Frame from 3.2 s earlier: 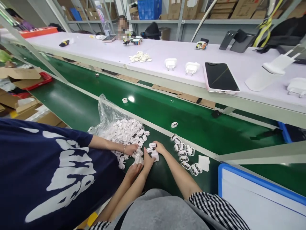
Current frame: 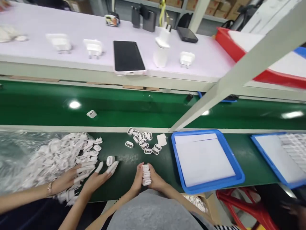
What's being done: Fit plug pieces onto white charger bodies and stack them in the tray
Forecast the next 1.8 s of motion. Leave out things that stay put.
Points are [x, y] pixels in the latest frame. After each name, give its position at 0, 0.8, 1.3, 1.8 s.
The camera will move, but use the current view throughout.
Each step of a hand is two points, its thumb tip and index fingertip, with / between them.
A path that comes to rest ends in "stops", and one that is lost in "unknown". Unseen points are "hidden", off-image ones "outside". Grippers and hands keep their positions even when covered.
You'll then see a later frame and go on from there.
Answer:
white charger with plug cap: [146, 182] [182, 143] stops
white charger with plug cap: [146, 174] [181, 139] stops
white charger with plug cap: [146, 168] [181, 135] stops
left hand: [141, 163]/[144, 160] [178, 145]/[174, 135] [183, 146]/[178, 131] [185, 146]/[176, 133]

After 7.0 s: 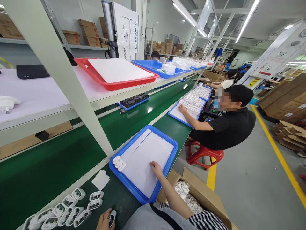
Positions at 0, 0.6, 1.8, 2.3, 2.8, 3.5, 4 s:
white oval charger body: [111, 218] [111, 220] outside outside outside outside [109, 229]
right hand: [152, 165]/[148, 163] [152, 166]/[148, 165] [124, 185]/[126, 182] [111, 192]/[114, 188] [96, 214]/[100, 215] [108, 188]/[86, 225] outside/[93, 229]

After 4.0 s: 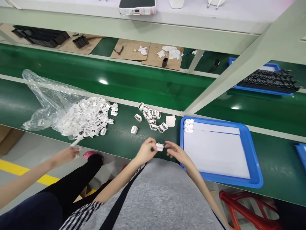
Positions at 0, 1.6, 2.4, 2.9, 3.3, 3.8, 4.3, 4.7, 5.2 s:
white oval charger body: [160, 148] [161, 148] [162, 149] [161, 150] [160, 149] [159, 149] [158, 149] [151, 145] [150, 150]
white charger with plug cap: [134, 130] [134, 130] [134, 130] [134, 130] [134, 130] [134, 130] [134, 130] [134, 129] [151, 145]
white two-pin plug piece: [159, 146] [159, 147] [159, 148] [157, 149] hidden hidden hidden [151, 144] [151, 149]
left hand: [156, 148]/[155, 151] [157, 148]/[157, 148] [156, 150]/[156, 149] [155, 150]/[154, 149] [155, 150]/[155, 150] [155, 149]/[155, 149] [153, 152]/[153, 150] [133, 133]/[129, 126] [151, 151]/[153, 142]
right hand: [166, 149]/[164, 142] [161, 149]/[157, 144] [158, 149]/[155, 145] [157, 150]/[154, 146] [157, 150]/[156, 148] [157, 149]/[157, 149] [157, 150]/[157, 148] [152, 148]/[151, 143] [149, 153]/[152, 139]

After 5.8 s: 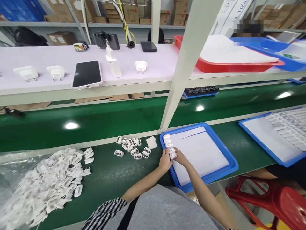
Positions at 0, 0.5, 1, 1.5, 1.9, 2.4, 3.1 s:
white oval charger body: [119, 153] [119, 153] [125, 159] [115, 163] [114, 163] [118, 166] [119, 169]
white two-pin plug piece: hidden hidden [83, 162] [86, 157] [113, 178] [121, 163] [120, 168]
left hand: [172, 160]/[170, 148] [114, 161]/[111, 156] [122, 164]/[122, 157] [87, 160]/[91, 159] [110, 171]/[114, 171] [120, 168]/[123, 163] [119, 170]/[121, 163]
right hand: [174, 158]/[171, 150] [171, 158]/[172, 153] [148, 164]/[149, 164] [112, 166]/[114, 166] [111, 178]/[113, 174] [121, 164]/[121, 161] [122, 168]/[120, 164]

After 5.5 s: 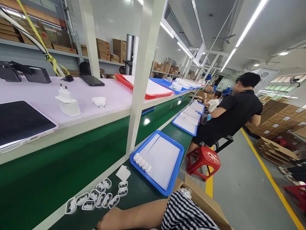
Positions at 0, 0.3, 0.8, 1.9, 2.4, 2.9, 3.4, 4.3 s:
white two-pin plug piece: outside outside outside [103, 221] [102, 214] outside [87, 222] [92, 229]
white oval charger body: [71, 205] [71, 205] [71, 205] [68, 209] outside outside outside outside
right hand: outside outside outside outside/[89, 229] outside/[90, 226] outside outside outside

